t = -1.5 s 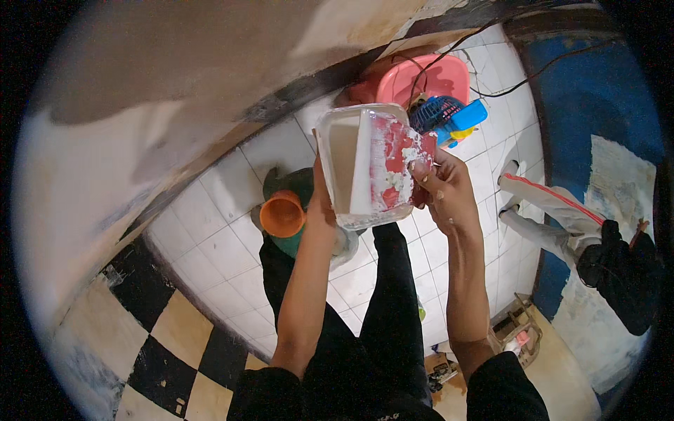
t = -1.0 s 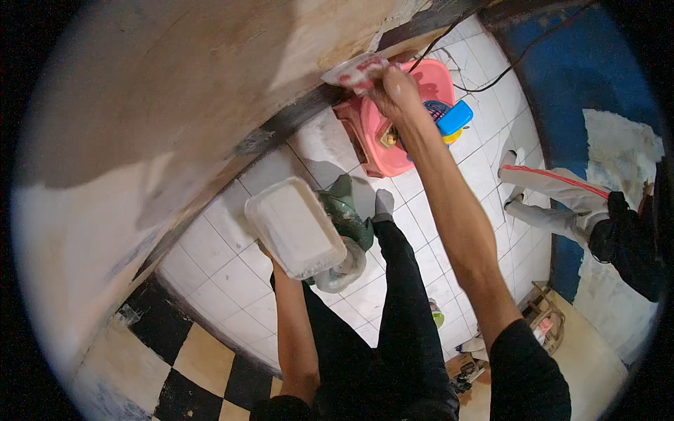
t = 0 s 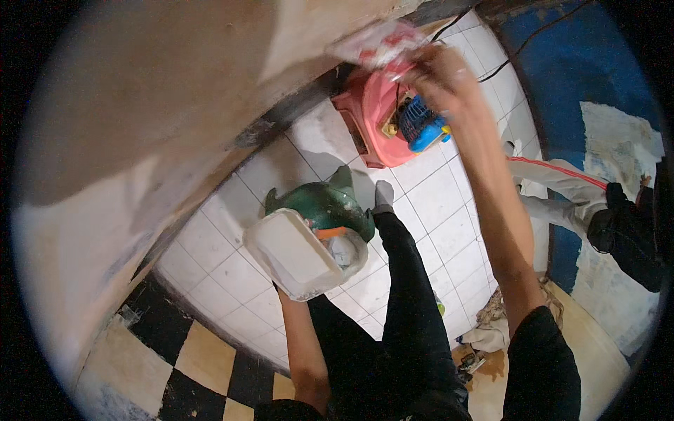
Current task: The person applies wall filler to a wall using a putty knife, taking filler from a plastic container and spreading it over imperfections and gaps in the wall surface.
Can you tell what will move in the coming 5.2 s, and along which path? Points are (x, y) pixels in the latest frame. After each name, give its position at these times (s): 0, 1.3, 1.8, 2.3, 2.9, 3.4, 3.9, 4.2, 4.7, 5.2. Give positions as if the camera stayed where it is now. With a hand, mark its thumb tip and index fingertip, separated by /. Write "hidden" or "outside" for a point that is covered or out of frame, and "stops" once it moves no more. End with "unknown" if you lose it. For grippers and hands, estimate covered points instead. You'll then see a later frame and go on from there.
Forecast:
white plastic filler container: (295, 255) (287, 268) (279, 276) (286, 272) (302, 226) (295, 231) (268, 261) (273, 270) (278, 275) (294, 275)
red putty knife: (377, 48) (391, 58) (370, 55) (399, 12) (303, 248) (288, 245) (300, 179) (288, 84) (292, 91) (295, 87)
left hand: (271, 240)/(293, 220) (265, 255)/(285, 232) (250, 268)/(272, 241) (260, 259)/(281, 238) (264, 231)/(286, 208) (251, 235)/(270, 212) (244, 262)/(256, 239) (249, 275)/(259, 244) (259, 276)/(266, 245) (269, 281)/(277, 250)
right hand: (400, 42)/(387, 34) (406, 49)/(393, 44) (388, 34)/(372, 28) (462, 16)/(434, 11) (336, 260)/(329, 247) (311, 240)/(303, 233) (323, 181)/(313, 168) (295, 76)/(292, 74) (297, 68)/(288, 68) (299, 63)/(291, 64)

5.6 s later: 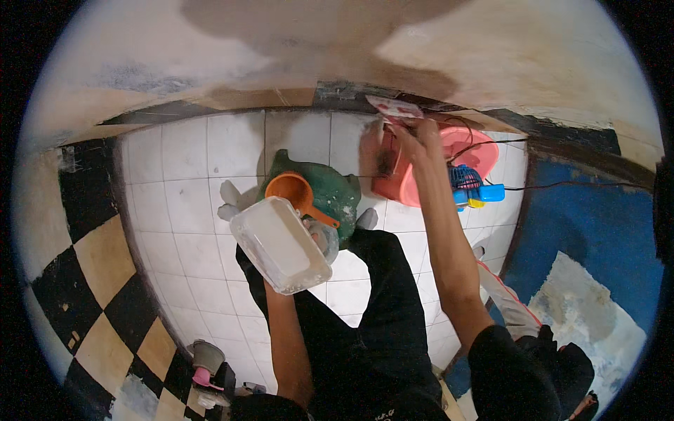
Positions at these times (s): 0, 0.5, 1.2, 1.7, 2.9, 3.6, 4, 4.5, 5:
white plastic filler container: (280, 245) (261, 252) (249, 246) (266, 247) (241, 188) (184, 221) (195, 238) (198, 249) (222, 249)
red putty knife: (396, 109) (413, 106) (380, 125) (378, 174) (235, 194) (331, 92) (327, 108) (331, 120) (352, 117)
left hand: (252, 237)/(277, 210) (235, 243)/(260, 220) (223, 237)/(249, 212) (239, 234)/(254, 211) (200, 185)/(223, 168) (165, 210)/(190, 188) (173, 232)/(197, 205) (177, 241)/(199, 216) (198, 243)/(221, 219)
right hand: (404, 109)/(403, 96) (409, 127)/(412, 116) (394, 113)/(389, 108) (404, 181)/(396, 171) (246, 201)/(249, 193) (344, 89)/(340, 81) (336, 89)/(329, 86) (348, 99)/(337, 97) (363, 106)/(356, 102)

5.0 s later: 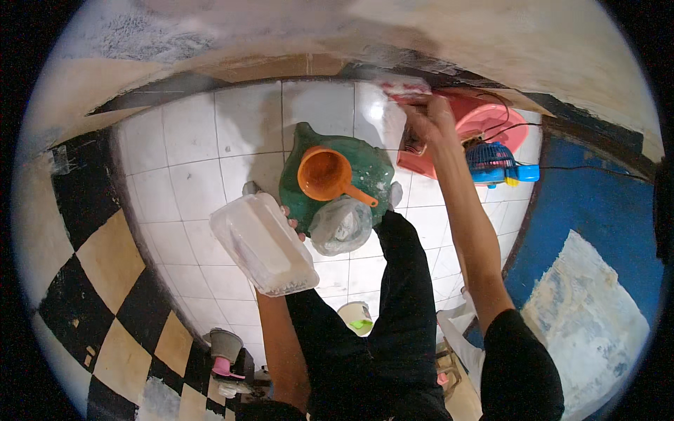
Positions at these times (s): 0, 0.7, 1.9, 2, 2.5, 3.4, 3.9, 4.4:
white plastic filler container: (264, 243) (248, 248) (175, 263) (165, 271) (149, 280) (169, 274) (172, 266) (148, 218)
red putty knife: (405, 91) (354, 92) (334, 45) (314, 53) (279, 72) (158, 373) (128, 295) (124, 231)
left hand: (233, 238)/(260, 206) (221, 239)/(244, 205) (152, 260)/(170, 228) (145, 265)/(163, 236) (131, 271)/(151, 246) (139, 256)/(160, 246) (134, 238)/(165, 229) (112, 190)/(141, 175)
right hand: (420, 80)/(409, 74) (372, 77)/(365, 72) (336, 41)/(331, 36) (324, 49)/(319, 46) (288, 67)/(283, 60) (167, 388)/(171, 377) (135, 302)/(134, 295) (127, 236)/(128, 209)

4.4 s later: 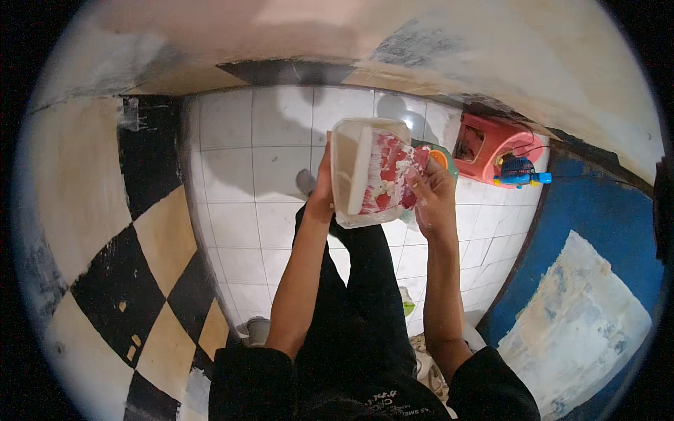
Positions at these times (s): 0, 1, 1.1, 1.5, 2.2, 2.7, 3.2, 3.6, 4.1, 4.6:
white plastic filler container: (370, 172) (295, 174) (293, 182) (298, 196) (302, 195) (295, 202) stops
red putty knife: (391, 172) (392, 100) (397, 85) (400, 98) (383, 95) (404, 100) (387, 86) (385, 77) (386, 77) (388, 81)
left hand: (326, 142)/(356, 138) (275, 163)/(299, 145) (272, 173)/(295, 153) (275, 190)/(296, 169) (283, 187)/(302, 168) (275, 195)/(292, 175) (276, 191)/(295, 171) (272, 195)/(291, 174) stops
right hand: (410, 173)/(407, 156) (403, 100)/(400, 95) (403, 86)/(402, 79) (410, 88)/(403, 84) (391, 89)/(386, 87) (399, 98)/(396, 93) (391, 91)/(390, 85) (401, 73)/(392, 66) (393, 84)/(385, 77) (395, 84)/(386, 80)

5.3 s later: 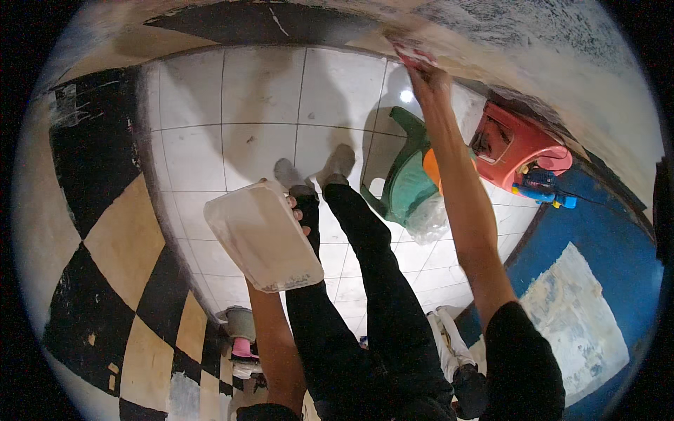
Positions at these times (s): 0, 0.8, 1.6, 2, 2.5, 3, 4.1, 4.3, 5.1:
white plastic filler container: (263, 237) (266, 237) (266, 230) (265, 229) (251, 242) (276, 221) (265, 236) (258, 248) (260, 243)
red putty knife: (414, 55) (490, 84) (430, 93) (450, 58) (386, 70) (407, 52) (471, 73) (483, 76) (495, 75)
left hand: (234, 223)/(267, 188) (241, 220)/(267, 185) (238, 217)/(268, 180) (232, 223)/(262, 187) (233, 217)/(257, 182) (253, 210)/(282, 185) (231, 223)/(264, 178) (225, 236)/(255, 192) (228, 234)/(254, 191)
right hand: (434, 52)/(425, 46) (494, 97)/(486, 83) (447, 97)/(439, 92) (457, 69)/(448, 58) (410, 59)/(402, 55) (411, 55)/(406, 49) (488, 75)/(479, 67) (506, 83)/(496, 71) (511, 78)/(501, 67)

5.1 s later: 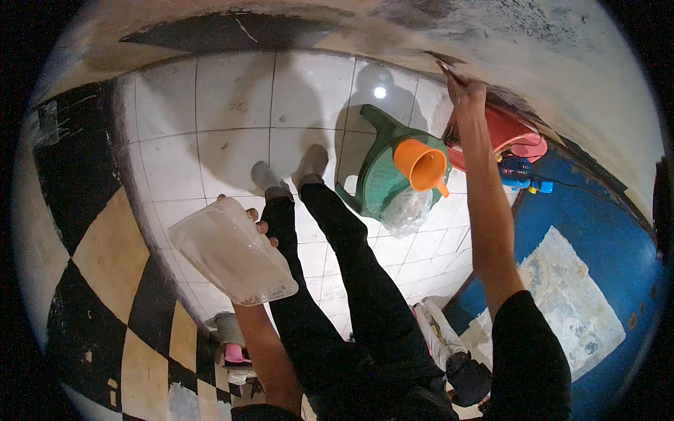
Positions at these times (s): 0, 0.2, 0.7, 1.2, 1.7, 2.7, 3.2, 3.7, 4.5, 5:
white plastic filler container: (233, 252) (233, 254) (237, 250) (237, 229) (243, 233) (235, 249) (229, 241) (240, 353) outside outside
red putty knife: (450, 66) (434, 89) (411, 89) (397, 61) (409, 92) (395, 91) (349, 54) (404, 265) outside outside
left hand: (204, 246)/(223, 203) (197, 253)/(222, 210) (207, 246)/(230, 207) (218, 216)/(239, 182) (219, 223)/(236, 192) (213, 234)/(232, 203) (207, 230)/(231, 199) (207, 347)/(237, 321) outside outside
right hand: (465, 67)/(455, 58) (449, 84)/(439, 74) (421, 87)/(410, 80) (420, 57)/(416, 52) (417, 91)/(413, 84) (404, 100)/(400, 96) (375, 50)/(367, 43) (442, 279)/(429, 265) unknown

